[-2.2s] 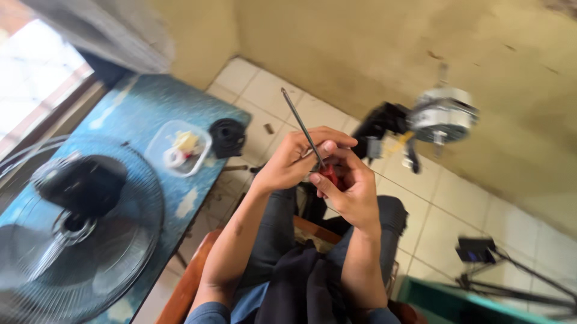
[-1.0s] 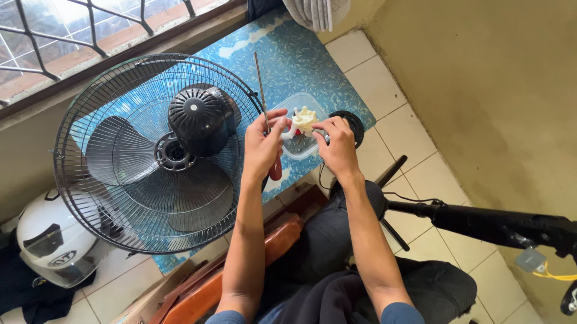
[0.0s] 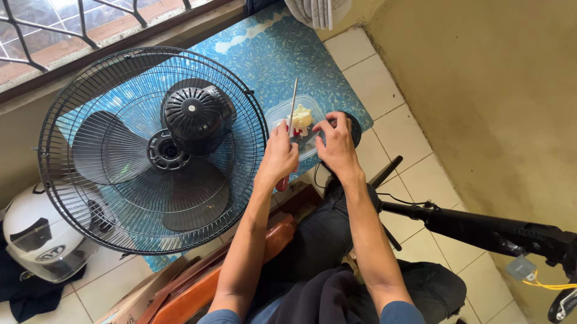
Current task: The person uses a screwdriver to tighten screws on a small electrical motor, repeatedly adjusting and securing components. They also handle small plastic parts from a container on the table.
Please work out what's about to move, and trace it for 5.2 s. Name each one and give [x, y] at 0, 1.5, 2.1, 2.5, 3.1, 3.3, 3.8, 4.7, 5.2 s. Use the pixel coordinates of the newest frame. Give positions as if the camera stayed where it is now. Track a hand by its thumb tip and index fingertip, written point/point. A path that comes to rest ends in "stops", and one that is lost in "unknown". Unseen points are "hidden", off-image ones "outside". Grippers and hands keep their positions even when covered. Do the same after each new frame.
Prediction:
red-handled screwdriver: [289, 135] [294, 114] [415, 181] [540, 293] [564, 308] stops
small metal screw: hidden hidden hidden [544, 323] outside outside outside outside outside
left hand: [292, 142]/[282, 120] [297, 128]/[289, 107] [437, 201]/[443, 195] outside outside outside outside outside outside
right hand: [319, 138]/[317, 130] [317, 134]/[318, 131] [431, 203]/[440, 199] [529, 320]/[526, 308] outside outside outside outside outside

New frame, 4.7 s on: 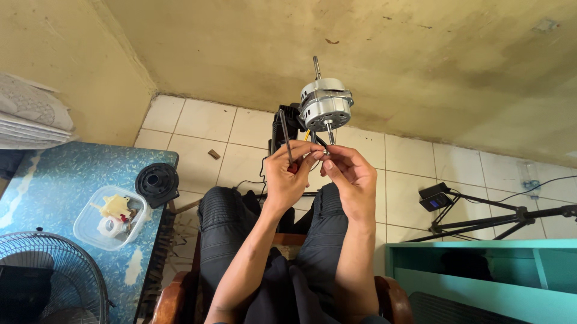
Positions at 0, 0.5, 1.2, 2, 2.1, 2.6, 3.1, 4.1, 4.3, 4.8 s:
red-handled screwdriver: [289, 151] [292, 152] [294, 155] [294, 157] [294, 156] [292, 157] [288, 156] [284, 156] [262, 131] [257, 141]
silver fan motor: [325, 104] [325, 104] [325, 104] [325, 104] [325, 104] [325, 104] [325, 104] [315, 105] stops
small metal screw: [325, 152] [329, 156] [330, 157] [329, 157] [329, 157] [331, 159] [329, 158] hidden hidden [292, 131]
left hand: [318, 154]/[321, 147] [322, 157]/[323, 151] [324, 159]/[325, 155] [322, 159]/[325, 154] [323, 160]/[324, 155] [324, 161]/[325, 156] [320, 159]/[323, 154] [295, 140]/[300, 131] [281, 120]/[279, 114] [287, 134]/[284, 127]
right hand: [326, 164]/[329, 150] [333, 161]/[330, 152] [335, 160]/[327, 161] [335, 158]/[329, 158] [334, 161]/[331, 156] [336, 166]/[337, 154] [339, 163]/[340, 155] [362, 111]/[354, 106] [353, 119]/[346, 114] [350, 124]/[343, 119]

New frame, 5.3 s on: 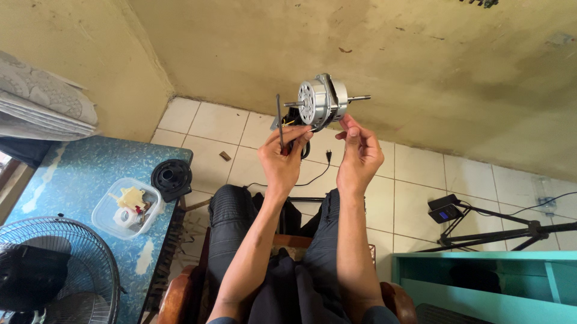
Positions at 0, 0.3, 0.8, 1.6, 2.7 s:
right hand: [354, 128]/[349, 124] [354, 133]/[350, 128] [338, 131]/[335, 124] [332, 131]/[330, 126] [334, 127]/[330, 121]

